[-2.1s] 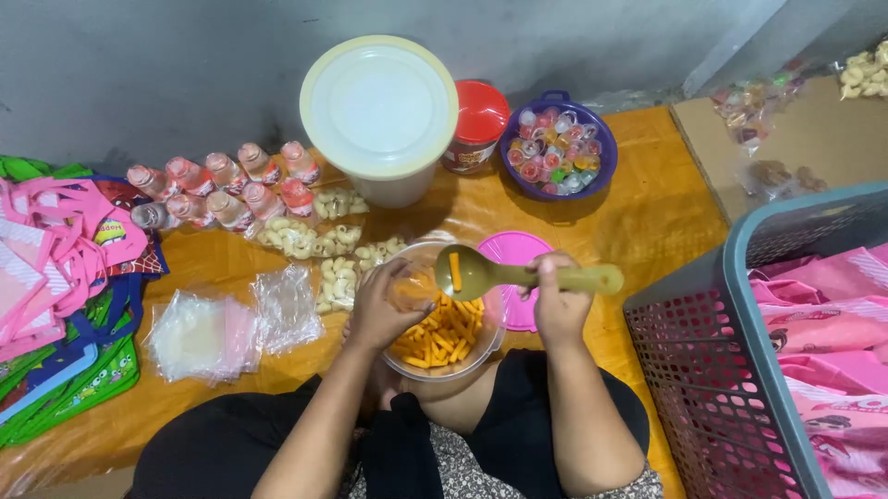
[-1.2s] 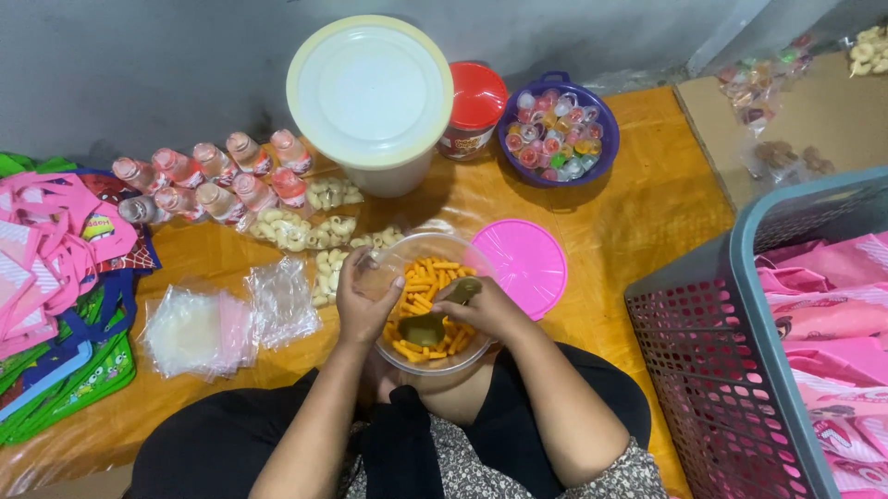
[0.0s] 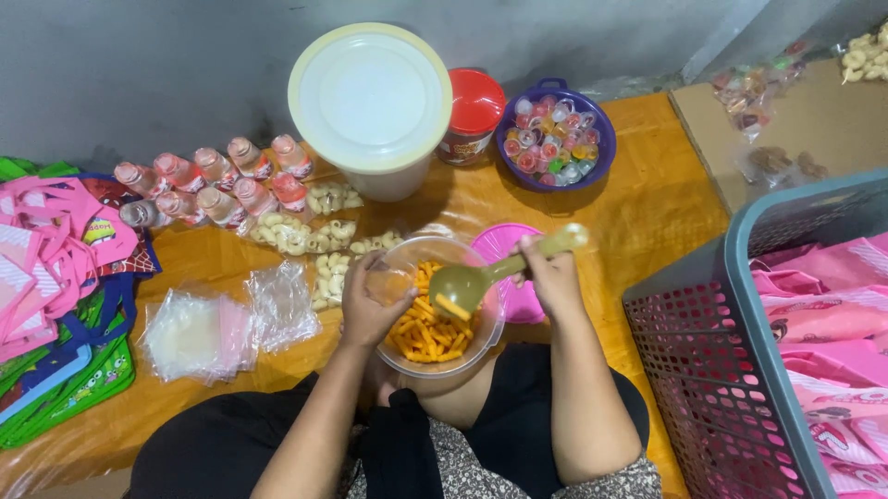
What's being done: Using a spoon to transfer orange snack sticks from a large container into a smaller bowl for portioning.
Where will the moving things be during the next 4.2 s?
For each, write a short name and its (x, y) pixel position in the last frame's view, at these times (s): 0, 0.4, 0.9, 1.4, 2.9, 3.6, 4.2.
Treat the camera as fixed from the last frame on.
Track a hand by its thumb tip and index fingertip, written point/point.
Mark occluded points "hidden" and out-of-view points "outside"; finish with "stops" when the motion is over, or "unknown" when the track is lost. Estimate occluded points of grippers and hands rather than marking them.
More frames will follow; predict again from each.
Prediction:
olive green plastic spoon: (497, 270) (472, 279) (471, 301) (450, 322) (448, 304) (456, 314) (489, 286)
right hand: (525, 238)/(516, 249) (495, 281)/(487, 290) (469, 291)/(470, 293) (441, 307)/(444, 304) (442, 291)/(448, 289) (454, 298)/(455, 297) (519, 251)/(512, 259)

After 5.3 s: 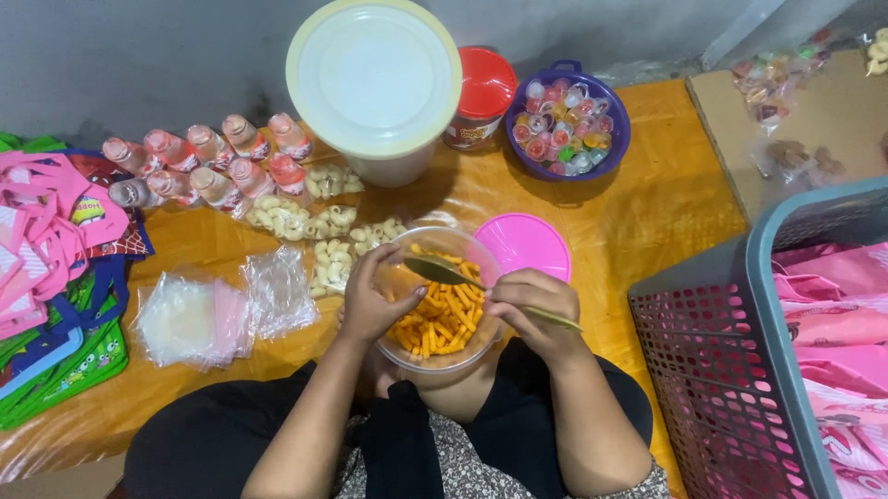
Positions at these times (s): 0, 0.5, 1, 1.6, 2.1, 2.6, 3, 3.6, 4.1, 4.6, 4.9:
olive green plastic spoon: (483, 287) (480, 271) (447, 282) (454, 276) (476, 259) (460, 278) (489, 287) (460, 278) (445, 281) (460, 271) (468, 265)
left hand: (426, 292)/(395, 246) (414, 284)/(390, 245) (411, 282)/(382, 239) (416, 286)/(382, 238) (415, 287)/(383, 242) (425, 296)/(388, 245) (419, 289)/(388, 244) stops
right hand: (481, 305)/(484, 301) (477, 276)/(481, 270) (441, 290)/(438, 283) (454, 263)/(450, 262) (498, 241)/(491, 243) (460, 304)/(461, 296) (479, 271)/(490, 277) (457, 274)/(456, 269) (436, 270)/(433, 269) (459, 258)/(457, 256) (478, 249)/(475, 248)

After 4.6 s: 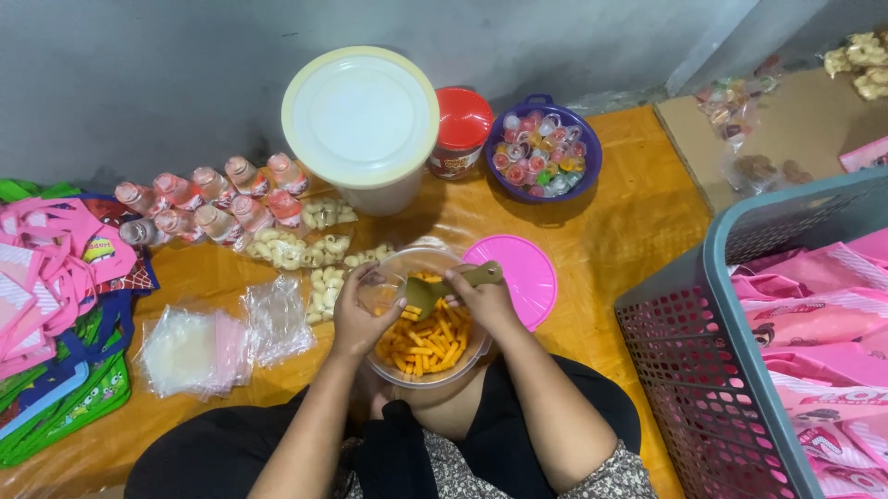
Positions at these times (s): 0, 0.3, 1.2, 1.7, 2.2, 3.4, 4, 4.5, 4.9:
olive green plastic spoon: (445, 287) (454, 281) (459, 292) (431, 302) (440, 292) (451, 310) (421, 306) (427, 295) (428, 294)
small clear plastic bag: (379, 291) (378, 292) (389, 296) (378, 293) (373, 293) (390, 312) (356, 308) (353, 312) (328, 314)
left hand: (404, 302)/(373, 264) (403, 302)/(373, 263) (413, 313)/(379, 264) (405, 301)/(376, 261) (400, 301)/(373, 264) (417, 329)/(379, 282) (374, 317)/(351, 273) (367, 317)/(343, 273) (332, 316)/(301, 268)
right hand: (444, 274)/(442, 273) (461, 265)/(460, 265) (463, 302)/(458, 301) (424, 292)/(424, 292) (438, 280)/(435, 282) (460, 331)/(451, 323) (419, 301)/(416, 298) (441, 275)/(435, 281) (449, 269)/(439, 280)

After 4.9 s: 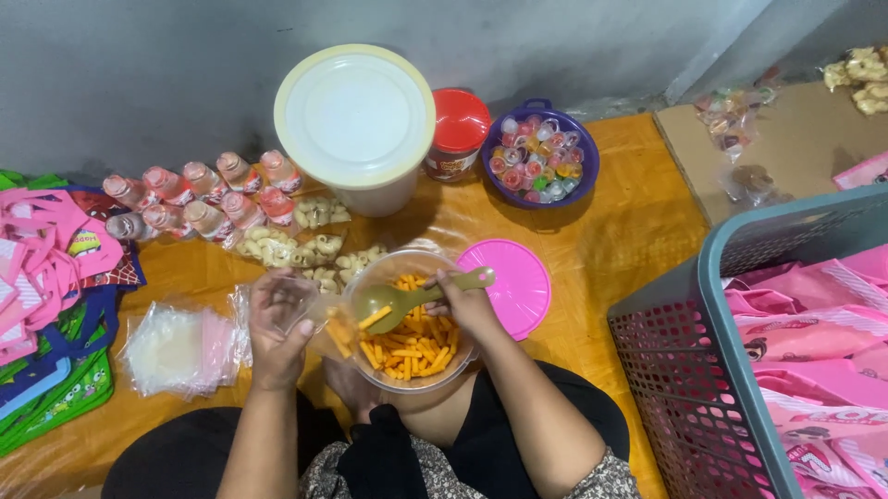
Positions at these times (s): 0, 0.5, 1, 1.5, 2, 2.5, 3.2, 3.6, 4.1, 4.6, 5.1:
olive green plastic spoon: (418, 297) (473, 279) (448, 294) (424, 305) (427, 306) (477, 274) (428, 309) (427, 315) (453, 315) (441, 301) (432, 327)
small clear plastic bag: (314, 316) (386, 307) (369, 306) (366, 311) (337, 327) (370, 306) (368, 305) (365, 306) (356, 315) (374, 313) (364, 312)
left hand: (317, 318)/(287, 268) (410, 332)/(376, 284) (391, 317)/(369, 278) (383, 313)/(363, 275) (326, 319)/(319, 276) (399, 324)/(357, 290) (392, 316)/(353, 284) (390, 315)/(352, 285) (379, 315)/(338, 285) (401, 326)/(362, 285) (390, 317)/(355, 282)
right hand: (440, 271)/(429, 283) (498, 270)/(478, 281) (447, 290)/(445, 292) (422, 291)/(421, 291) (436, 283)/(436, 286) (509, 259)/(489, 271) (420, 306)/(423, 306) (425, 298)/(425, 301) (460, 290)/(461, 293) (447, 307)/(449, 305) (429, 327)/(426, 319)

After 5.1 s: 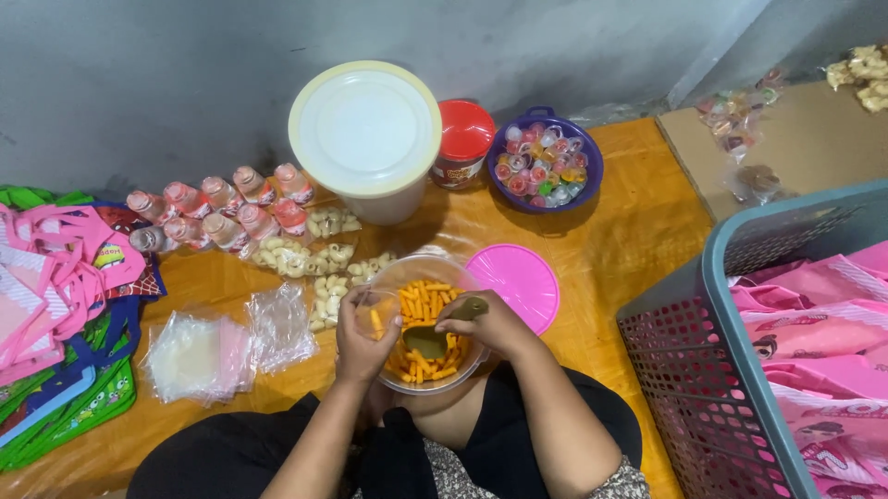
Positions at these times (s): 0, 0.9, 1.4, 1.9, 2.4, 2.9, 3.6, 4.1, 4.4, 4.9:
olive green plastic spoon: (441, 327) (442, 335) (450, 333) (445, 320) (438, 332) (454, 331) (468, 299) (463, 314) (426, 327) (430, 323)
small clear plastic bag: (376, 315) (376, 315) (378, 314) (377, 312) (376, 312) (376, 314) (388, 314) (376, 313) (369, 317) (352, 310)
left hand: (401, 319)/(367, 286) (400, 317)/(367, 286) (401, 317)/(367, 287) (401, 317)/(366, 287) (403, 316)/(370, 286) (402, 318)/(366, 288) (411, 328)/(374, 291) (399, 315)/(368, 290) (386, 306)/(365, 289) (365, 305)/(324, 280)
right hand: (438, 327)/(436, 320) (438, 340)/(435, 331) (442, 324)/(444, 321) (438, 320)/(439, 315) (432, 332)/(433, 324) (459, 310)/(461, 309) (476, 295)/(475, 310) (461, 307)/(458, 305) (423, 320)/(420, 315) (428, 306)/(429, 307)

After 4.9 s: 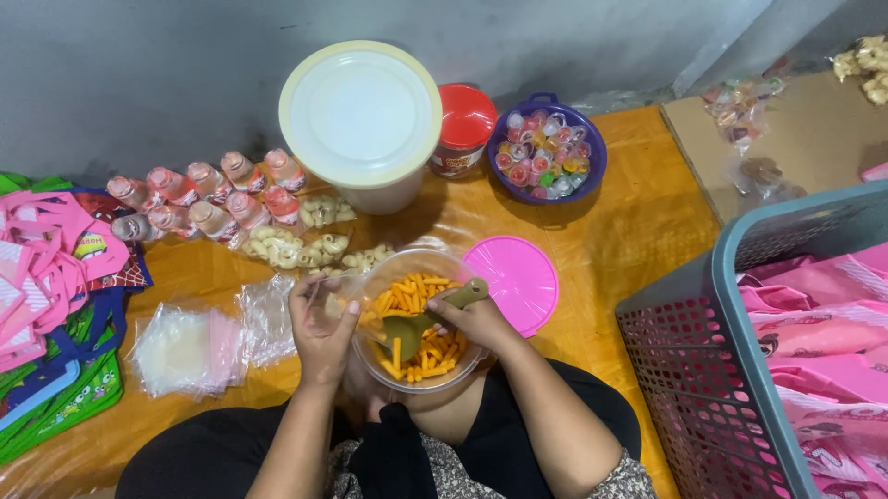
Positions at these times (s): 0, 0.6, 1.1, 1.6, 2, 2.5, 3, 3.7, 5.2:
olive green plastic spoon: (427, 319) (449, 307) (477, 294) (471, 297) (476, 297) (478, 298) (471, 301) (480, 291) (430, 332)
small clear plastic bag: (347, 306) (351, 311) (382, 315) (389, 320) (390, 322) (392, 320) (390, 319) (363, 314) (364, 312)
pair of orange snack sticks: (395, 353) (404, 341) (431, 324) (415, 325) (412, 323) (413, 326) (409, 323) hidden hidden
left hand: (360, 301)/(317, 275) (371, 308)/(323, 277) (405, 324)/(370, 290) (409, 335)/(387, 291) (415, 330)/(393, 293) (407, 338)/(392, 294) (412, 340)/(389, 293) (379, 306)/(362, 289) (388, 312)/(349, 282)
right hand: (426, 302)/(426, 302) (459, 280)/(459, 287) (509, 250)/(493, 271) (508, 254)/(483, 278) (516, 253)/(485, 278) (517, 252)/(484, 278) (517, 252)/(483, 278) (494, 277)/(493, 289) (422, 329)/(420, 325)

